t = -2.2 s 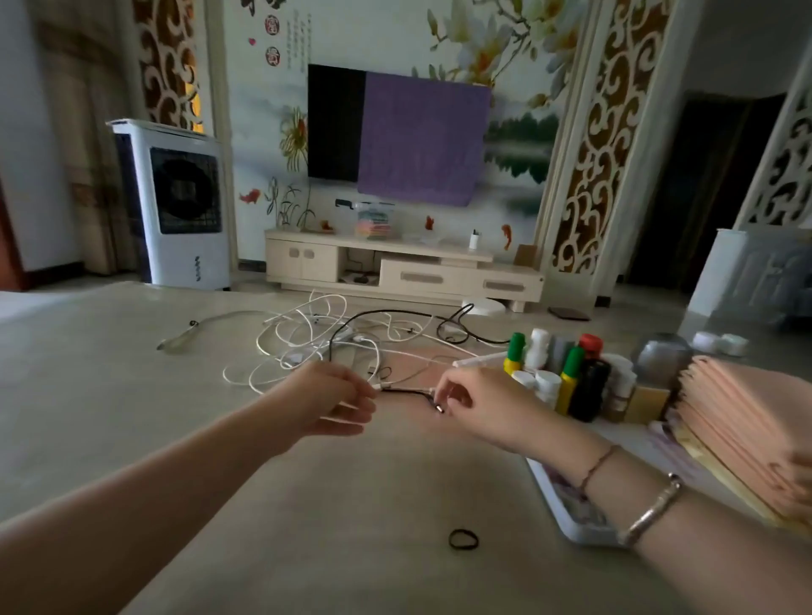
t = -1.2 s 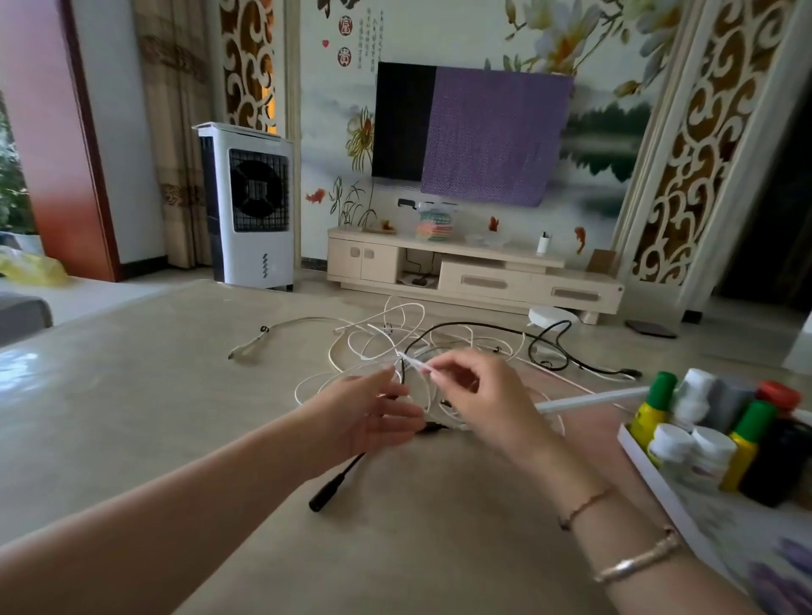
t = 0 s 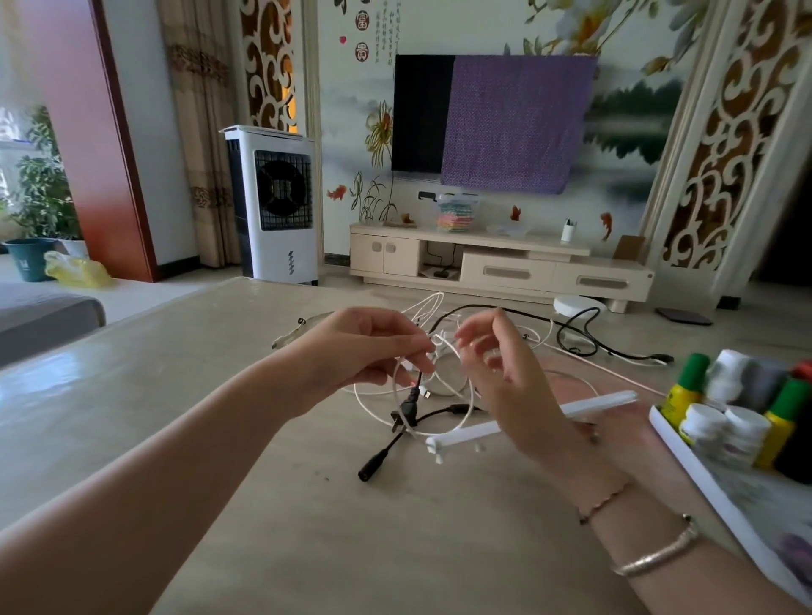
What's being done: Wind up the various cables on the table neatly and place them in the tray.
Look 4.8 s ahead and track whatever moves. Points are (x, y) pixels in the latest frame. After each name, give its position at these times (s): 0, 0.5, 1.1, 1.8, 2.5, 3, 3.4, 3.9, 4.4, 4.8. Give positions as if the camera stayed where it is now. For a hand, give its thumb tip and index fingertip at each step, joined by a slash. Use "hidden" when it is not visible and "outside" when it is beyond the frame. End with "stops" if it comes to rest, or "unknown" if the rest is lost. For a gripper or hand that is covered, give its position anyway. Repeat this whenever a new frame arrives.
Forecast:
white light bar with its white switch cable: (438, 361) (439, 357) (456, 338) (416, 341) (403, 328) (424, 347) (389, 342) (396, 328) (389, 357) (399, 361)
long black power cord: (539, 317) (560, 321) (560, 321) (560, 321) (553, 308) (546, 311) (552, 317) (543, 320) stops
left hand: (431, 342)/(433, 347) (413, 342)/(428, 345) (468, 346)/(456, 347) (419, 299)/(446, 304) (375, 316)/(396, 319) (463, 385)/(463, 390) (409, 315)/(418, 318) (423, 319)/(437, 322) (417, 330)/(408, 351) (424, 335)/(418, 359)
right hand: (459, 348)/(453, 341) (469, 348)/(469, 364) (472, 305)/(463, 323) (434, 373)/(435, 377) (496, 326)/(493, 327) (487, 365)/(469, 302) (543, 362)/(543, 333) (478, 327)/(478, 294) (484, 338)/(472, 375) (438, 367)/(457, 393)

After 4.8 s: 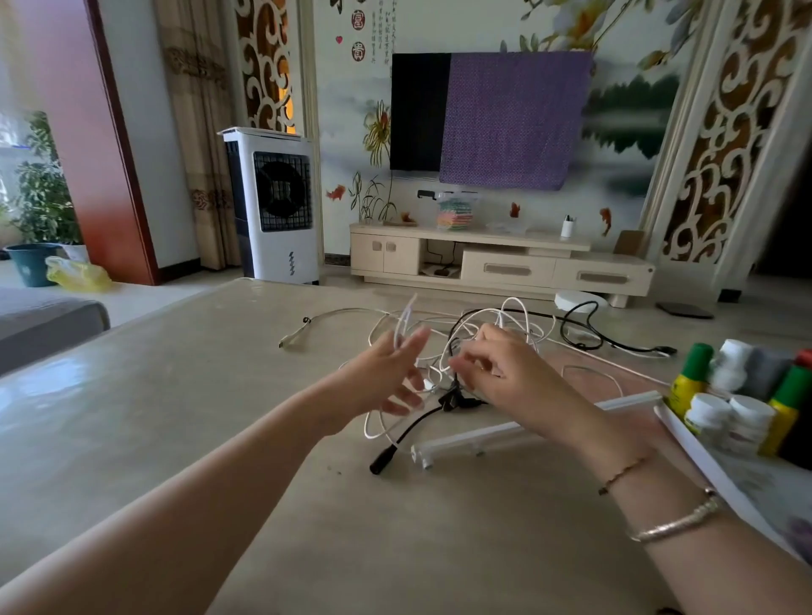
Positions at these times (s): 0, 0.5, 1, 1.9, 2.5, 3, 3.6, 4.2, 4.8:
white light bar with its white switch cable: (406, 355) (397, 329) (420, 331) (371, 327) (345, 320) (347, 324) (403, 338) (422, 356) (381, 328)
left hand: (431, 329)/(424, 354) (423, 312)/(427, 333) (450, 365)/(457, 345) (378, 296)/(383, 328) (355, 286)/(361, 318) (364, 296)/(362, 325) (427, 326)/(429, 360) (445, 349)/(412, 387) (397, 320)/(391, 335)
right hand: (445, 360)/(464, 385) (471, 344)/(464, 351) (457, 290)/(463, 293) (546, 335)/(536, 345) (513, 304)/(500, 279) (471, 378)/(480, 376) (441, 367)/(442, 363) (470, 328)/(472, 327) (465, 374)/(473, 372)

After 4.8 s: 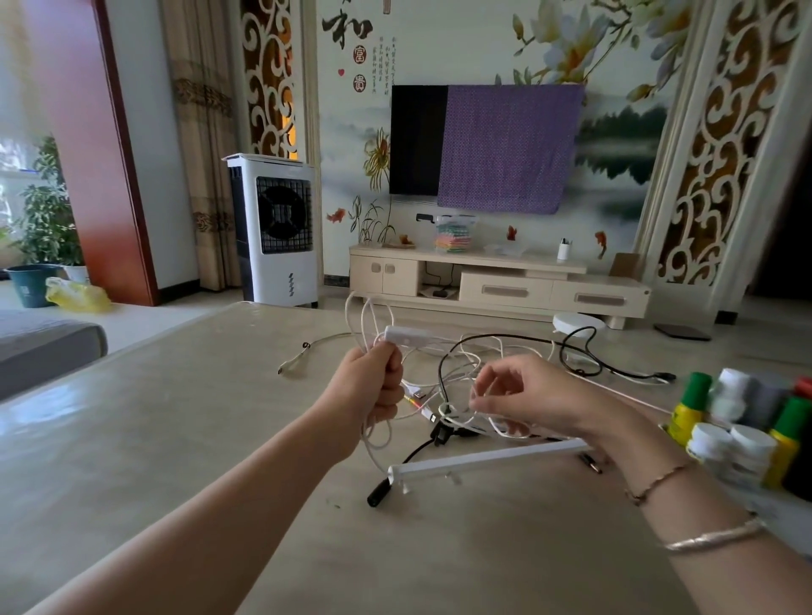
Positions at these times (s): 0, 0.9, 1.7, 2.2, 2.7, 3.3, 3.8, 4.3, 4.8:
white light bar with its white switch cable: (381, 358) (409, 368) (372, 347) (376, 349) (348, 354) (346, 358) (337, 345) (341, 353) (395, 381)
left hand: (396, 349)/(391, 364) (452, 379)/(441, 390) (408, 325)/(421, 340) (414, 326)/(425, 347) (378, 336)/(381, 352) (379, 329)/(384, 346) (358, 331)/(365, 352) (368, 335)/(376, 352) (458, 397)/(432, 405)
right hand: (465, 404)/(473, 402) (458, 360)/(450, 351) (429, 408)/(417, 378) (462, 349)/(454, 349) (535, 339)/(520, 329) (438, 359)/(416, 376) (523, 348)/(506, 349) (447, 400)/(437, 410) (417, 402)/(438, 400)

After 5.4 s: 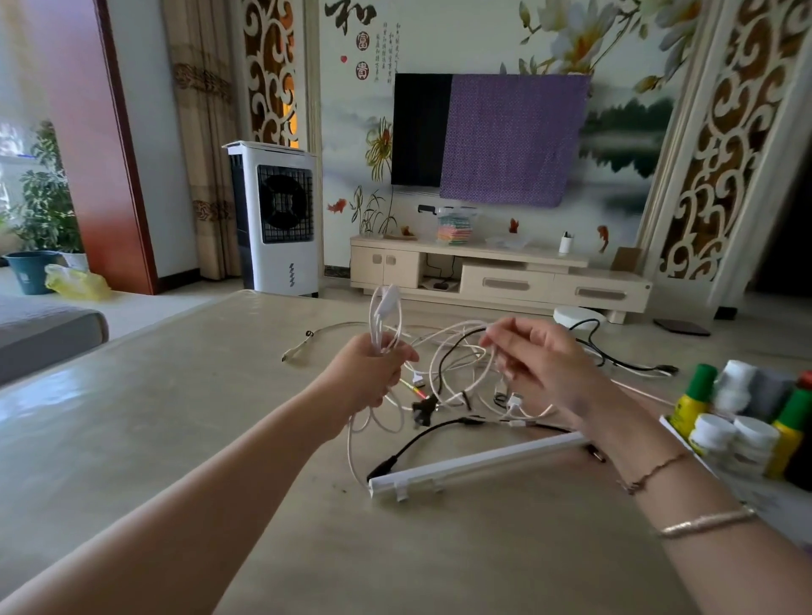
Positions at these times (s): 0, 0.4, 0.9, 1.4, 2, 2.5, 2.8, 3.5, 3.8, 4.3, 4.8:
white light bar with its white switch cable: (386, 349) (421, 359) (383, 338) (370, 343) (378, 347) (381, 344) (386, 353) (391, 360) (416, 370) (414, 373) (408, 360)
black elastic band: hidden hidden hidden hidden hidden hidden hidden (475, 406) (472, 400) (441, 461) (434, 451)
left hand: (411, 348)/(414, 363) (457, 354)/(453, 379) (419, 322)/(425, 356) (395, 313)/(404, 340) (409, 323)/(412, 353) (415, 320)/(416, 349) (422, 337)/(420, 365) (433, 342)/(428, 376) (455, 348)/(460, 395) (451, 364)/(449, 377) (440, 354)/(450, 379)
right hand: (489, 335)/(479, 350) (468, 311)/(462, 316) (429, 400)/(407, 389) (451, 388)/(442, 393) (467, 396)/(456, 395) (444, 422)/(445, 397) (470, 405)/(458, 400) (462, 375)/(446, 370) (454, 383)/(450, 367) (428, 402)/(438, 400) (535, 320)/(519, 321)

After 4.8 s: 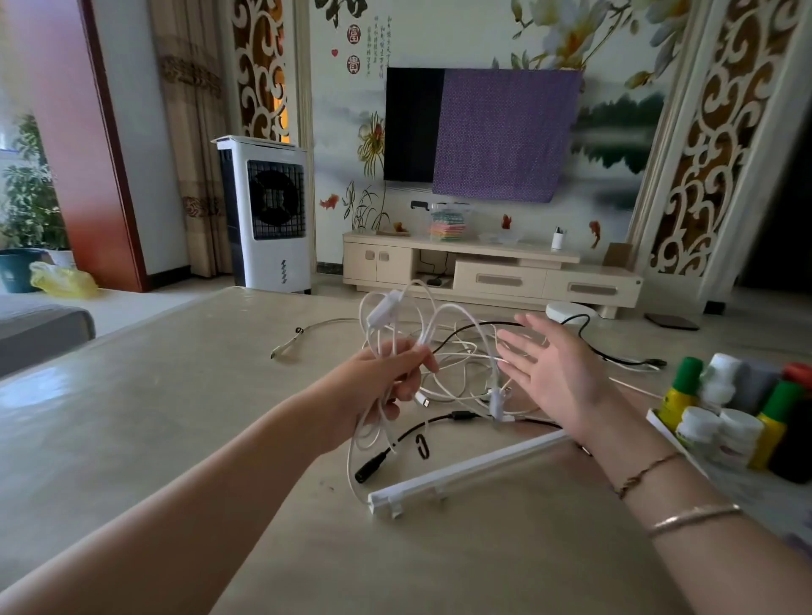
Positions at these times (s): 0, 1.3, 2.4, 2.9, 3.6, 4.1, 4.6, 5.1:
white light bar with its white switch cable: (396, 355) (418, 366) (377, 346) (377, 342) (375, 338) (389, 337) (396, 340) (402, 341)
black elastic band: (422, 446) (421, 463) (406, 418) (435, 403) (440, 382) (433, 411) (443, 407) (455, 383)
left hand: (428, 350)/(438, 374) (455, 341)/(472, 378) (391, 307)/(414, 331) (389, 307)/(411, 338) (388, 307)/(407, 332) (413, 312)/(429, 341) (418, 317)/(436, 346) (431, 324)/(450, 352)
right hand: (524, 314)/(508, 316) (441, 339)/(454, 332) (403, 430)/(413, 414) (432, 403)/(438, 394) (439, 371)/(437, 369) (437, 405)/(428, 402) (436, 417)/(447, 413) (454, 380)/(450, 389)

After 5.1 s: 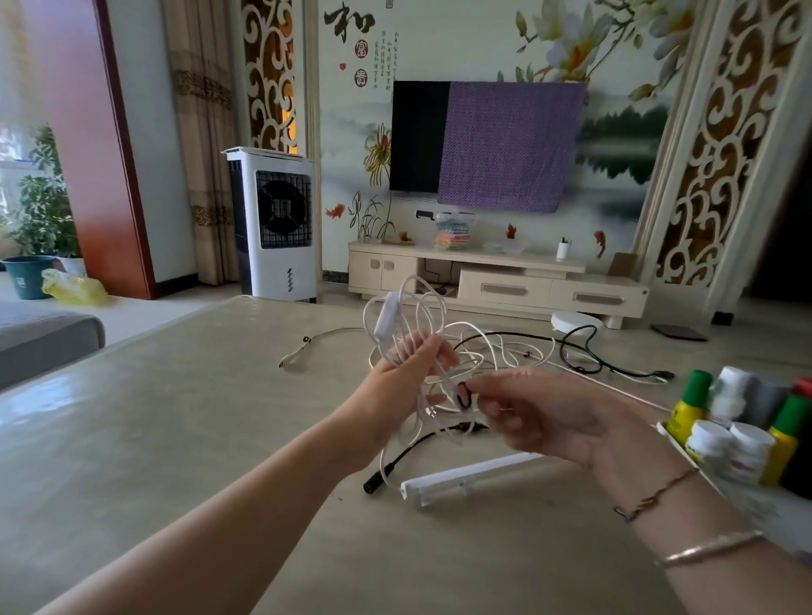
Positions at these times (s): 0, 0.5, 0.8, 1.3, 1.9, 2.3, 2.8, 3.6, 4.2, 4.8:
white light bar with its white switch cable: (411, 353) (420, 349) (424, 344) (432, 359) (420, 347) (407, 351) (432, 359) (439, 362) (441, 412) (460, 405)
black elastic band: (463, 394) (447, 367) (451, 367) (459, 367) (456, 354) (455, 351) (469, 353) (491, 340) (435, 401) (460, 406)
left hand: (439, 335)/(459, 363) (442, 328)/(465, 351) (467, 346)/(467, 361) (467, 394)/(469, 374) (458, 358)/(453, 364) (427, 339)/(428, 368) (446, 346)/(429, 388) (464, 355)/(450, 393) (456, 421)/(436, 425) (461, 414)/(465, 394)
right hand: (463, 391)/(458, 400) (445, 356)/(445, 358) (457, 347)/(464, 352) (456, 360)/(473, 364) (459, 358)/(475, 369) (473, 336)/(484, 361) (480, 343)/(465, 357) (503, 311)/(460, 314) (429, 404)/(427, 377) (463, 399)/(462, 407)

